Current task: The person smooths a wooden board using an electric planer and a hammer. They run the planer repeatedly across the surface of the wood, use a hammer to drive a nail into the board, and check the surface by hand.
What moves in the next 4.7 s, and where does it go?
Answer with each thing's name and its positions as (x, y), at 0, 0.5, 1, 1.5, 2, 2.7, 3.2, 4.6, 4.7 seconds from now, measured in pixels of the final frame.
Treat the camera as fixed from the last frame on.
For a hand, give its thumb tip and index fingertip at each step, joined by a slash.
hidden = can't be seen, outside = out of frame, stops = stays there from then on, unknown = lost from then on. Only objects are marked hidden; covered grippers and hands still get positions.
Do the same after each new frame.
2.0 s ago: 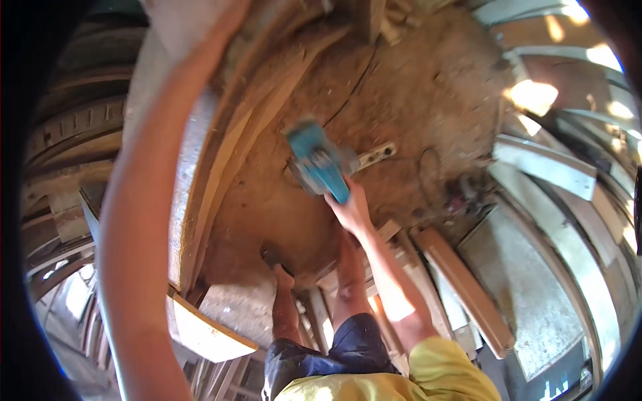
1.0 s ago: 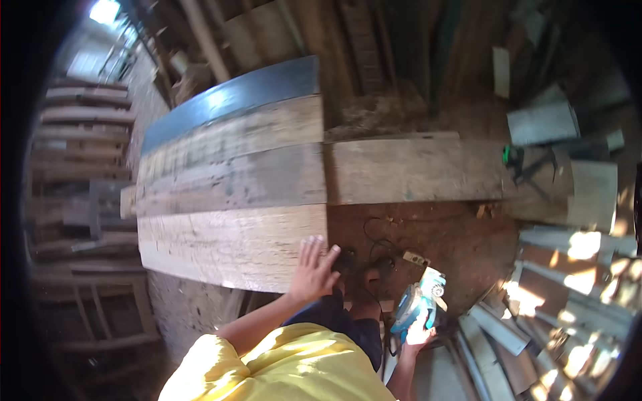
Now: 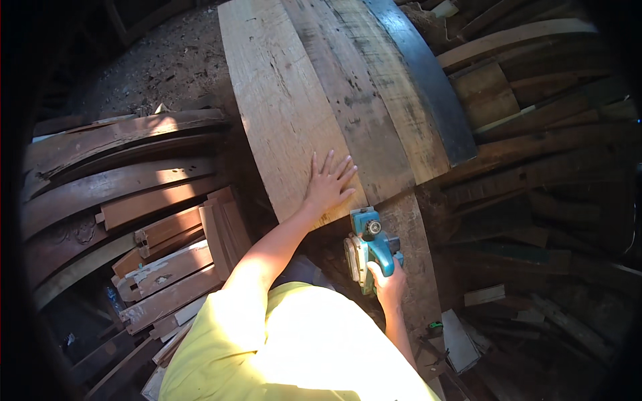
blue electric planer: (372, 249) (376, 226) (351, 151) (388, 229) (370, 168) (405, 237) stops
left hand: (354, 190)/(356, 167) (315, 213)/(309, 190) (308, 221)/(304, 200) (308, 163)/(296, 144) (311, 144)/(295, 129) (348, 173)/(328, 140) (346, 182)/(324, 143) (347, 177)/(329, 141) (347, 176)/(328, 140)
right hand: (370, 264)/(379, 263) (378, 237)/(389, 231) (357, 154)/(365, 138) (393, 240)/(400, 219) (373, 177)/(382, 157) (405, 262)/(417, 250) (405, 263)/(416, 246) (407, 267)/(418, 260) (407, 265)/(418, 260)

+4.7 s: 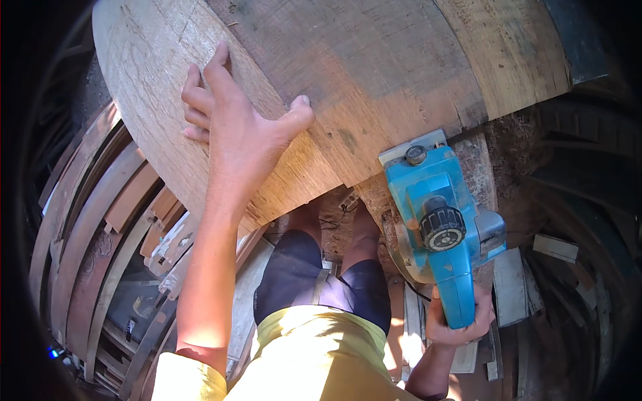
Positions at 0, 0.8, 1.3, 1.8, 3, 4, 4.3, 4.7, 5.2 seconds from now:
blue electric planer: (439, 227) (447, 222) (336, 129) (394, 208) (453, 137) (483, 144) (473, 111) (431, 212) (392, 181)
left hand: (296, 102)/(219, 49) (257, 32)/(202, 27) (196, 18)/(176, 14) (205, 11)/(175, 16) (207, 14)/(178, 20) (207, 14)/(175, 17) stops
right hand: (433, 289)/(457, 285) (443, 285)/(474, 252) (355, 196)/(372, 126) (405, 259)/(431, 213) (470, 198)/(503, 145) (506, 199)/(525, 153) (502, 165)/(520, 118) (436, 259)/(468, 218) (397, 241)/(430, 192)

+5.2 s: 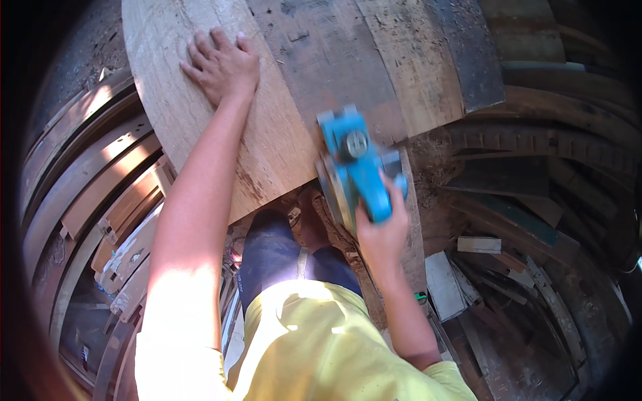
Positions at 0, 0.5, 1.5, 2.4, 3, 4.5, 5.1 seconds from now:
blue electric planer: (358, 168) (340, 110) (396, 194) (392, 204) (405, 209) (396, 192) (396, 192)
left hand: (242, 35)/(216, 27) (241, 32)/(215, 24) (296, 128)/(245, 80) (298, 132)/(242, 87) (303, 139)/(253, 90) (295, 124)/(293, 94) (298, 107)/(297, 76)
right hand: (361, 204)/(380, 172) (337, 138)/(364, 115) (391, 230)/(405, 225) (390, 244)/(408, 237) (406, 247)/(421, 247) (384, 247)/(418, 237) (390, 313)/(395, 313)

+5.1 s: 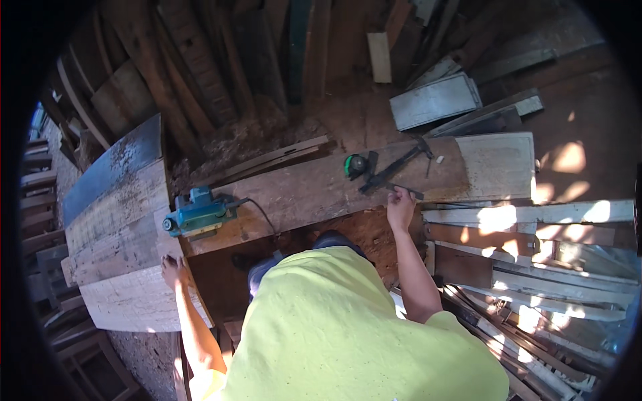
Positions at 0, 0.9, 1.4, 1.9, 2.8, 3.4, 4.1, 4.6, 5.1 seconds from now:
claw hammer: (403, 160) (403, 160) (403, 160) (404, 152) (204, 258) (178, 257) (152, 254) (164, 253) (162, 260)
large metal nail (punch): (391, 189) (349, 201) (279, 233) (206, 282) (168, 261) stops
left hand: (178, 257)/(164, 255) (267, 246)/(254, 229) (278, 243)/(275, 238) (210, 291)/(206, 289) (171, 269)/(166, 266) stops
right hand: (391, 193)/(396, 186) (356, 195)/(357, 192) (357, 170)/(370, 162) (395, 147)/(405, 148) (215, 274)/(217, 261) (195, 270)/(191, 250) (179, 268)/(165, 255) (184, 269)/(170, 254) (185, 266)/(172, 252)

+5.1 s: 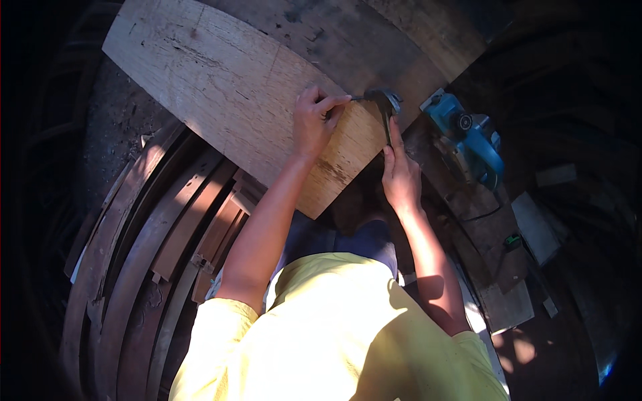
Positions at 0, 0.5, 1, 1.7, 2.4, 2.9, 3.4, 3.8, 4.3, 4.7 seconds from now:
claw hammer: (387, 113) (435, 148) (426, 163) (429, 161) (417, 152) (415, 133) (423, 135) (410, 137) (498, 235) (525, 260)
large metal nail (punch): (355, 98) (351, 97) (357, 96) (366, 112) (368, 111) (368, 111) (366, 110) (364, 111) (368, 108) (407, 93)
left hand: (341, 106)/(346, 96) (341, 98)/(341, 94) (348, 95)/(341, 96) (348, 117)/(357, 110) (348, 118)/(357, 110) (350, 117)/(356, 110) (352, 117)/(354, 112) (353, 111)/(353, 105) (354, 102)/(351, 104) (402, 104)/(392, 94)
right hand: (388, 148)/(396, 118) (428, 180)/(439, 153) (416, 193)/(426, 170) (417, 191)/(428, 167) (395, 178)/(404, 153) (400, 163)/(415, 135) (407, 166)/(420, 137) (391, 164)/(407, 136) (474, 235)/(471, 233) (509, 256)/(510, 257)

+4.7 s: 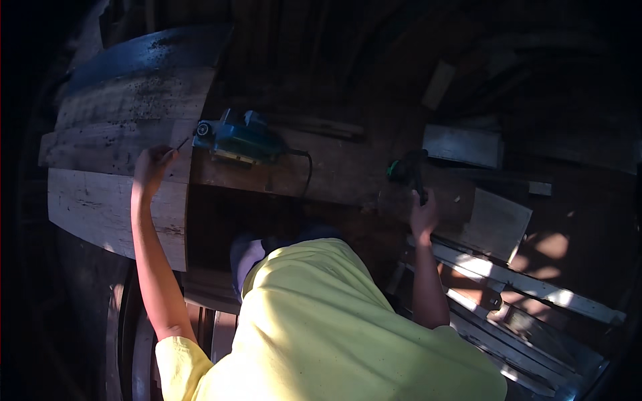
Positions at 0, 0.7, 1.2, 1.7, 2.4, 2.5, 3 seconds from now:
blue electric planer: (239, 139) (239, 139) (239, 139) (239, 139) (252, 131) stops
claw hammer: (419, 178) (451, 218) (451, 218) hidden hidden hidden hidden
large metal nail (punch): (181, 145) (350, 185) hidden hidden hidden hidden hidden
left hand: (178, 155)/(176, 153) (346, 195)/(346, 188) (262, 184)/(258, 181) (210, 186)/(189, 174) (213, 191)/(199, 173) (213, 191)/(200, 173) (180, 178)/(165, 166)
right hand: (415, 191)/(422, 191) (359, 193)/(356, 181) (438, 190)/(441, 189) (416, 170)/(421, 165) (262, 121)/(280, 113) (266, 119)/(284, 113) (266, 132)/(286, 128)

